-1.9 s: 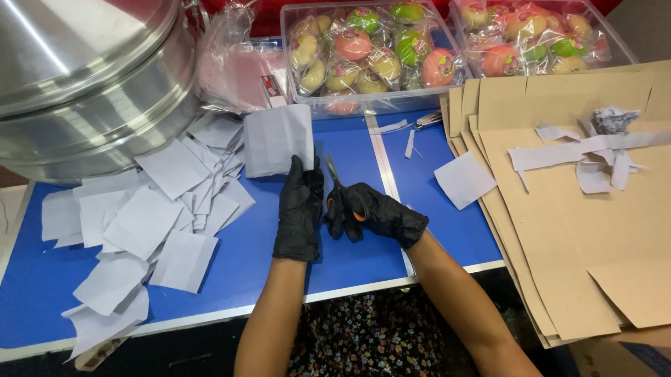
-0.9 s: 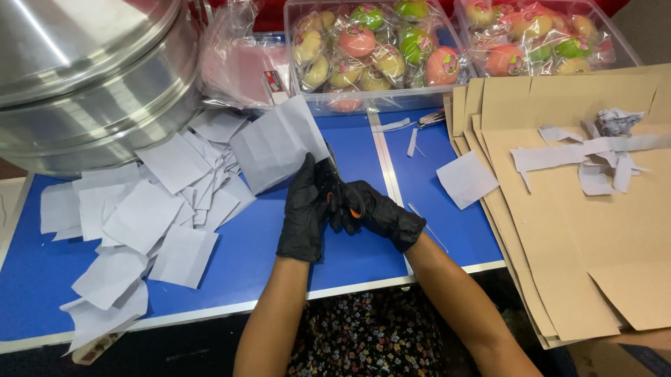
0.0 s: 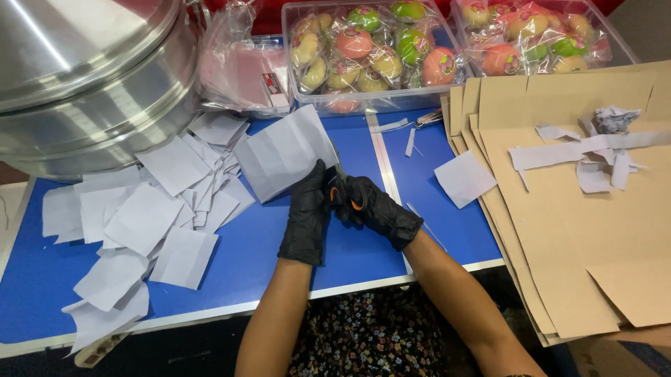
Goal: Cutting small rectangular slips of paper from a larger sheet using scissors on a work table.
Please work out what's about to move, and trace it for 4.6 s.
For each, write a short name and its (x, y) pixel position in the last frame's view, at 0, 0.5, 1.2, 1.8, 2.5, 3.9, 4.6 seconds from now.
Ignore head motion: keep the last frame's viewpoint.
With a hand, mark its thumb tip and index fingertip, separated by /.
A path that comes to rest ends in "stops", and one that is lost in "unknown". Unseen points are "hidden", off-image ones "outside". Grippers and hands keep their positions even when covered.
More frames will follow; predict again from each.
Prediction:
orange-handled scissors: (342, 178) (350, 172) (357, 166) (400, 141) (377, 168) (376, 182) (367, 167)
folded white paper sheet: (286, 152) (302, 150) (313, 152) (322, 148) (349, 157) (342, 172) (337, 174)
small white paper slip: hidden hidden hidden hidden (307, 138) (282, 141) (282, 141)
left hand: (325, 163)/(324, 154) (333, 162)/(334, 163) (335, 158)/(341, 160) (343, 169)/(316, 163) (276, 165)/(278, 147) (331, 200)/(329, 199) (324, 179)/(316, 192)
right hand: (346, 187)/(337, 184) (350, 179)/(342, 181) (365, 169)/(353, 182) (383, 137)/(368, 147) (362, 170)/(373, 166) (364, 191)/(374, 182) (362, 175)/(372, 175)

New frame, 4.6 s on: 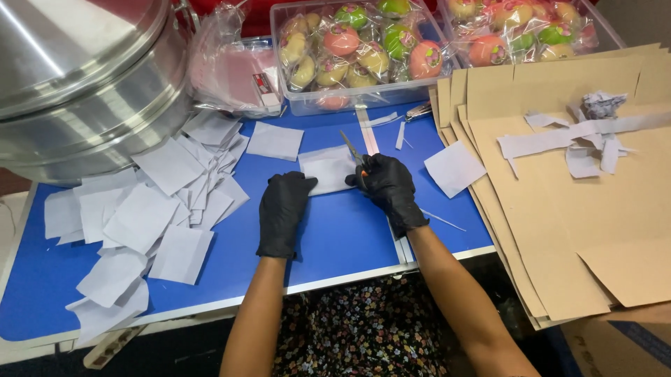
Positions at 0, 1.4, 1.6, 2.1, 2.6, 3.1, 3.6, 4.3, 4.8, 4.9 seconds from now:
orange-handled scissors: (359, 161) (345, 140) (339, 144) (337, 145) (340, 144) (346, 161) stops
folded white paper sheet: (329, 170) (322, 167) (320, 169) (322, 167) (321, 166) (327, 184) (325, 189) stops
left hand: (316, 175)/(309, 189) (306, 176)/(289, 155) (304, 178)/(287, 160) (316, 176)/(305, 153) (342, 192)/(330, 156) (346, 222)/(336, 184) (344, 225)/(337, 185) (297, 193)/(277, 161) (309, 185)/(301, 158) (309, 185)/(299, 165)
right hand: (354, 170)/(363, 169) (338, 150)/(348, 141) (339, 157)/(350, 141) (336, 159)/(346, 143) (339, 156)/(350, 143) (346, 173)/(351, 155) stops

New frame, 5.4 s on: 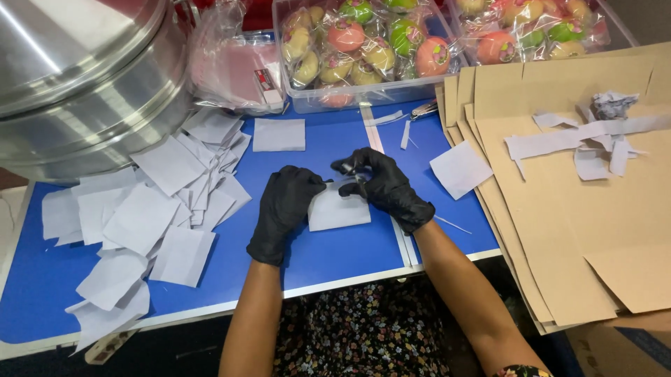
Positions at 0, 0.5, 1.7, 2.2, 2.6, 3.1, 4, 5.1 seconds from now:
orange-handled scissors: (356, 175) (380, 155) (361, 170) (369, 159) (394, 136) (342, 155) (321, 173) (332, 169)
folded white paper sheet: (339, 205) (340, 159) (341, 208) (322, 191) (328, 135) (259, 125) (270, 128) (286, 130)
left hand: (328, 185)/(321, 184) (302, 166)/(315, 157) (317, 173)/(318, 166) (302, 168)/(306, 163) (275, 156)/(291, 144) (266, 141)/(272, 139) (275, 145)/(280, 155) (289, 145)/(298, 163)
right hand: (339, 189)/(351, 172) (353, 154)/(369, 144) (343, 177)/(355, 168) (343, 174)/(359, 163) (359, 134)/(371, 135) (327, 167)/(323, 158) (320, 205)/(311, 209) (325, 193)/(320, 203)

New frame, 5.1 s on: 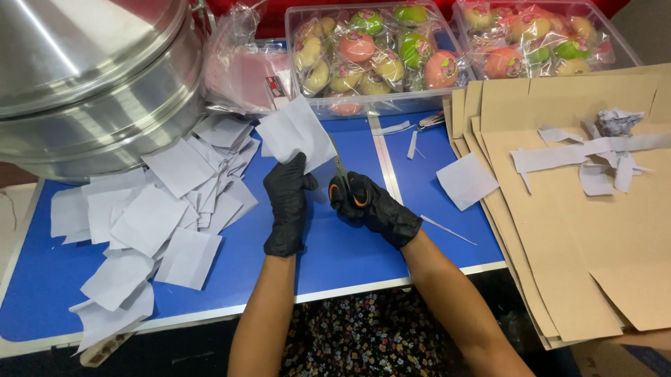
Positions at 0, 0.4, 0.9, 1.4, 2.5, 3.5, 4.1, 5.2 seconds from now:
orange-handled scissors: (343, 176) (343, 174) (348, 172) (354, 169) (376, 150) (481, 168) (366, 134) (362, 149)
folded white paper sheet: (297, 135) (297, 135) (308, 138) (318, 141) (336, 159) (131, 238) stops
small white paper slip: (290, 144) (290, 144) (290, 144) (290, 144) (290, 144) (290, 144) (282, 142) (96, 173)
square white paper slip: (467, 181) (467, 181) (467, 181) (467, 181) (467, 181) (469, 184) (319, 155) (119, 188)
left hand: (300, 150)/(308, 168) (301, 152)/(309, 172) (310, 154)/(315, 175) (322, 162)/(323, 185) (331, 174)/(328, 198) (35, 175)/(26, 154) (307, 156)/(296, 152) (83, 203)/(86, 199)
right hand: (336, 199)/(329, 209) (338, 195)/(332, 206) (341, 190)/(337, 201) (342, 183)/(340, 195) (374, 156)/(360, 170) (472, 174)/(490, 155) (371, 131)/(372, 137) (358, 162)/(368, 146)

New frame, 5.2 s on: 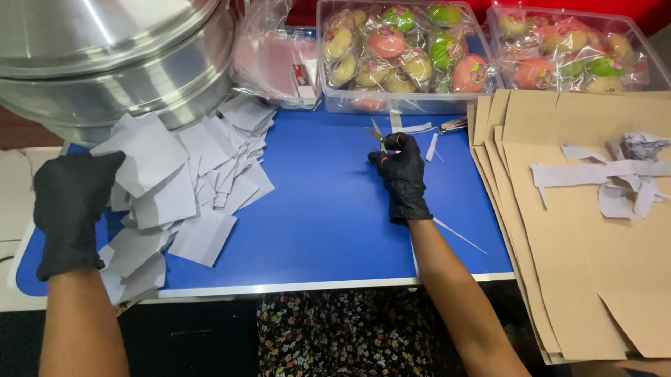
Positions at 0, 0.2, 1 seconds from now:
small white paper slip: (123, 139) (119, 169) hidden
square white paper slip: (147, 155) (158, 184) (158, 184)
left hand: (108, 167)/(110, 163) (78, 149)/(76, 142) (299, 164)/(316, 149)
right hand: (376, 156)/(389, 141) (373, 157)/(388, 142) (392, 145)/(399, 131)

